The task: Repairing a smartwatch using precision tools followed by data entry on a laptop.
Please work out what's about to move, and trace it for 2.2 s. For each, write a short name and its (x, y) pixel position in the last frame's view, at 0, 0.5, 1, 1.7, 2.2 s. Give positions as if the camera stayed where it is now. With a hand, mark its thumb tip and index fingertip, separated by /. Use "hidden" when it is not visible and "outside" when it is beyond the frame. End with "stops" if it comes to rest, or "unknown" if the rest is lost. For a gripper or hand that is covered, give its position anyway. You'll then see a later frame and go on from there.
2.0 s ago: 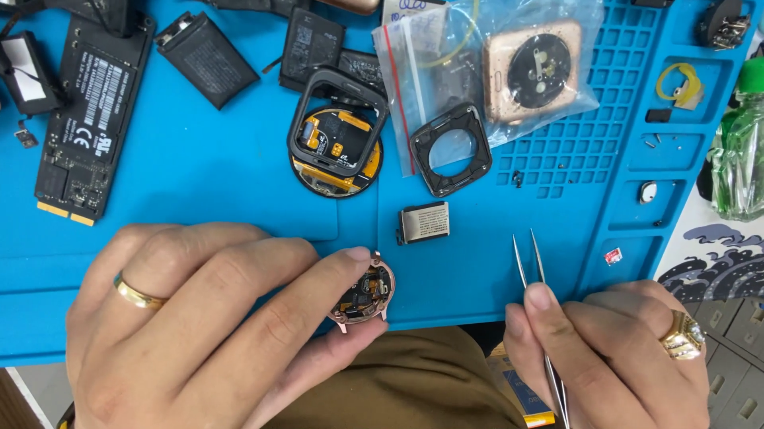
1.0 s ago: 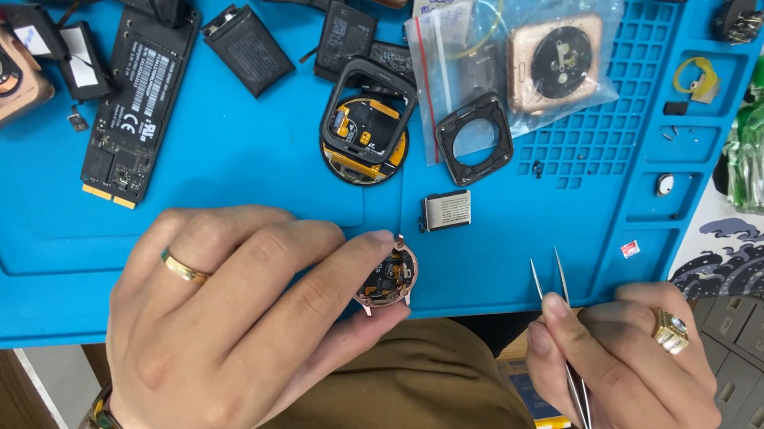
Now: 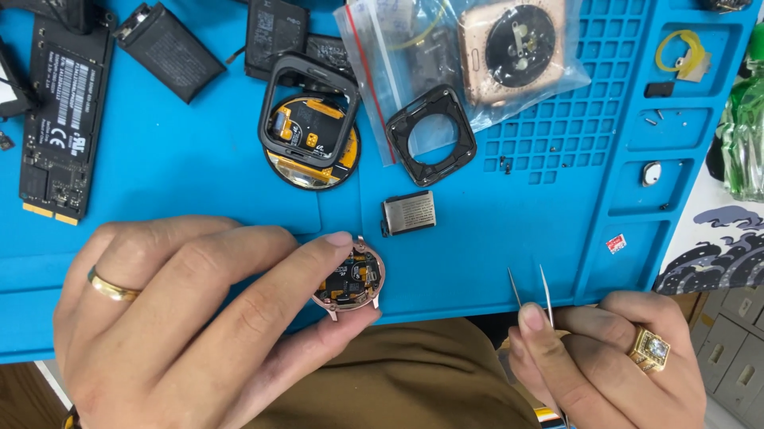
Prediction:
metal precision tweezers: (543, 355) outside outside outside outside
opened round pink smartwatch body: (350, 276) (324, 259) stops
left hand: (381, 302)/(335, 244) outside outside outside outside
right hand: (517, 324)/(523, 310) outside outside (466, 423)/outside outside/(462, 409)

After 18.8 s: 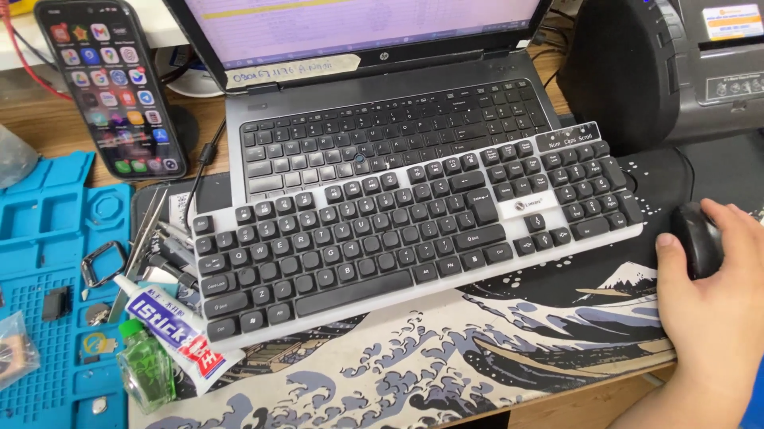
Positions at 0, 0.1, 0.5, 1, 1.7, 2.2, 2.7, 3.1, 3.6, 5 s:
black computer mouse: (698, 238) (702, 233) (694, 255) (694, 255) (694, 255) (711, 237) (695, 239) (701, 238) (670, 246) (670, 246)
right hand: (671, 237)/(706, 202) (685, 229)/(716, 197) (406, 289)/(409, 238) (391, 282)/(398, 227) (430, 249)/(440, 180) (697, 230)/(744, 202) (682, 244)/(704, 209) (673, 243)/(727, 201) (413, 316)/(417, 244) (394, 276)/(396, 260)

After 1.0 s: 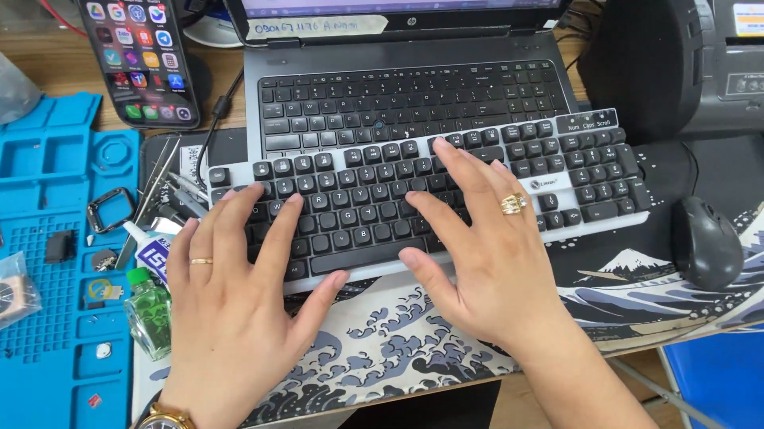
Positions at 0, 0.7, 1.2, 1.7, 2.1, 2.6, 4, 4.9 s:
black computer mouse: (709, 243) (709, 243) (709, 235) (691, 238) (699, 236) (676, 237) stops
left hand: (339, 275)/(294, 204) (339, 272)/(293, 207) (340, 277)/(299, 212) (341, 275)/(301, 211) (341, 274)/(301, 212) (339, 271)/(307, 214) (343, 270)/(314, 250) (346, 268)/(320, 238)
right hand: (404, 251)/(413, 199) (445, 222)/(458, 156) (695, 229)/(744, 205) (677, 243)/(702, 210) (670, 240)/(727, 203) (417, 290)/(429, 218) (405, 247)/(408, 232) (382, 266)/(394, 223)

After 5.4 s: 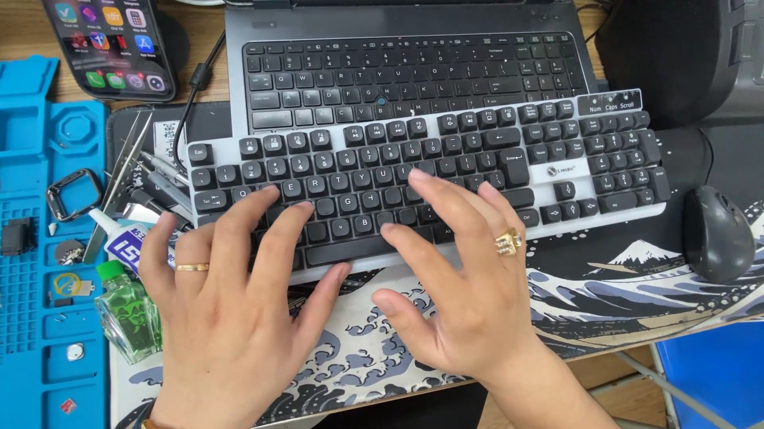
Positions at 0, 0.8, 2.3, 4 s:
left hand: (343, 262)/(302, 211) (338, 260)/(304, 216) (337, 262)/(304, 221) (355, 337)/(341, 332)
right hand: (382, 294)/(388, 231) (389, 251)/(406, 209) (418, 227)/(458, 147) (738, 222)/outside

